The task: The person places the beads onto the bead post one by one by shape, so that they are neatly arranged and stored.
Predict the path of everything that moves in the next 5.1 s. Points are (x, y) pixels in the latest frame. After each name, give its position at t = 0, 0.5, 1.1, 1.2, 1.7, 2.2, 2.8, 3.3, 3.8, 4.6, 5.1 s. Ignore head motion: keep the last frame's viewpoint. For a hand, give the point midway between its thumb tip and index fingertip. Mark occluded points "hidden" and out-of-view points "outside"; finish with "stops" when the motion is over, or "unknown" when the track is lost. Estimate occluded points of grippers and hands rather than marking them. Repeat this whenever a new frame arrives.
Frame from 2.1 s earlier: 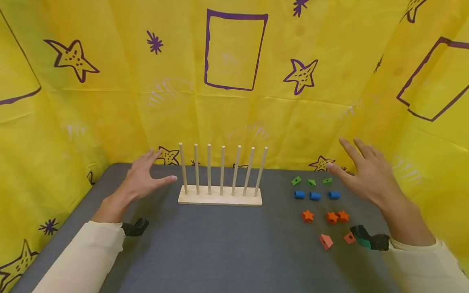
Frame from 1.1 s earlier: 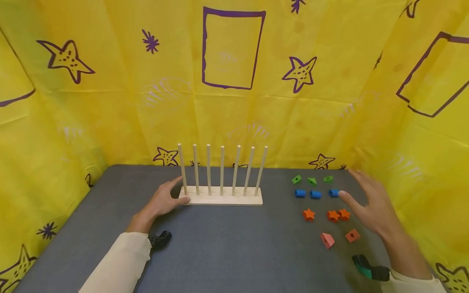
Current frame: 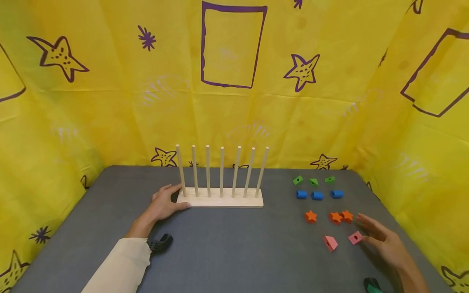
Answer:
pink triangular bead: (355, 238) (355, 234) (356, 219) (355, 214) (338, 190) (310, 175) (262, 150) (225, 140) (192, 130) (176, 143) (177, 144)
right hand: (360, 226) (353, 234) (354, 216) (353, 210) (336, 193) (309, 175) (260, 149) (220, 140) (185, 130) (170, 139) (169, 144)

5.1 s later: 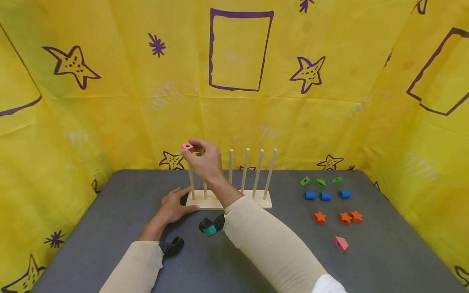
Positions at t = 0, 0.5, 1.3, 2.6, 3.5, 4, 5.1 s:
pink triangular bead: (187, 147) (188, 157) (191, 178) (193, 196) stops
right hand: (180, 147) (183, 155) (186, 175) (190, 190) (216, 163) (271, 160) (353, 195)

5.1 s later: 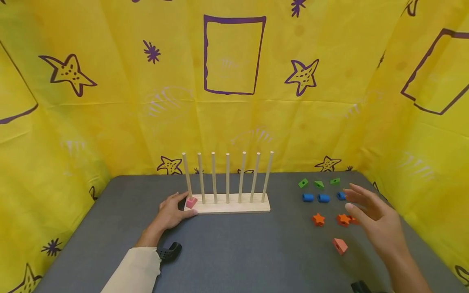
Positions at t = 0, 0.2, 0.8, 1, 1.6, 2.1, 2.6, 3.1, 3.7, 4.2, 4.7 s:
pink triangular bead: (340, 246) (340, 246) (340, 246) (340, 246) (337, 241) (337, 241) (341, 235) (331, 224) (316, 200) (288, 170) (244, 146)
right hand: (349, 196) (350, 204) (342, 229) (339, 237) (334, 238) (333, 242) (338, 232) (329, 222) (312, 199) (286, 168) (240, 144)

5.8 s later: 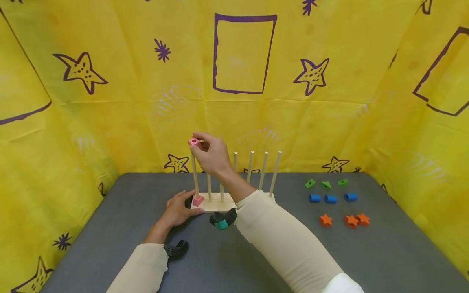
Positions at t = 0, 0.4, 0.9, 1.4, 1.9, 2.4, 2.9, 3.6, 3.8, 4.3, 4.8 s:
pink triangular bead: (193, 142) (193, 146) (192, 153) (194, 163) (195, 175) (196, 183) (197, 188) (197, 195) stops
right hand: (187, 140) (186, 145) (185, 152) (189, 158) (190, 172) (192, 180) (193, 184) (194, 187) (196, 182) (202, 169) (249, 160)

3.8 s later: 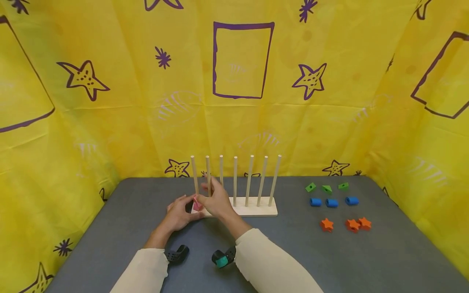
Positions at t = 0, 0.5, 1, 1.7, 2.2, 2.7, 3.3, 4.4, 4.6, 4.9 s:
orange star bead: (328, 225) (328, 225) (328, 225) (328, 225) (328, 225) (328, 225) (328, 223) (327, 208) (326, 203) (321, 194)
right hand: (196, 186) (202, 173) (248, 163) (321, 181) (330, 201) (326, 214) (322, 222) (323, 210) (323, 205) (319, 193)

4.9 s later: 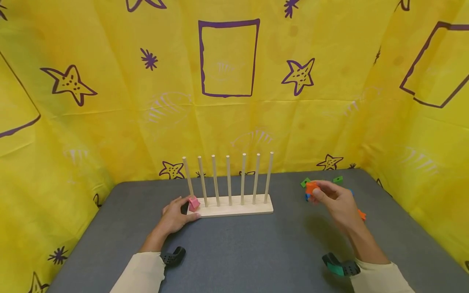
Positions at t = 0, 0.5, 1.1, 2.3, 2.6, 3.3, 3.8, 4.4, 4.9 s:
orange star bead: (311, 190) (296, 173) (264, 152) (209, 150) (210, 154) (212, 166) (213, 178) (214, 189) (216, 197)
right hand: (312, 189) (296, 169) (264, 146) (204, 146) (206, 149) (210, 160) (211, 173) (212, 184) (214, 193)

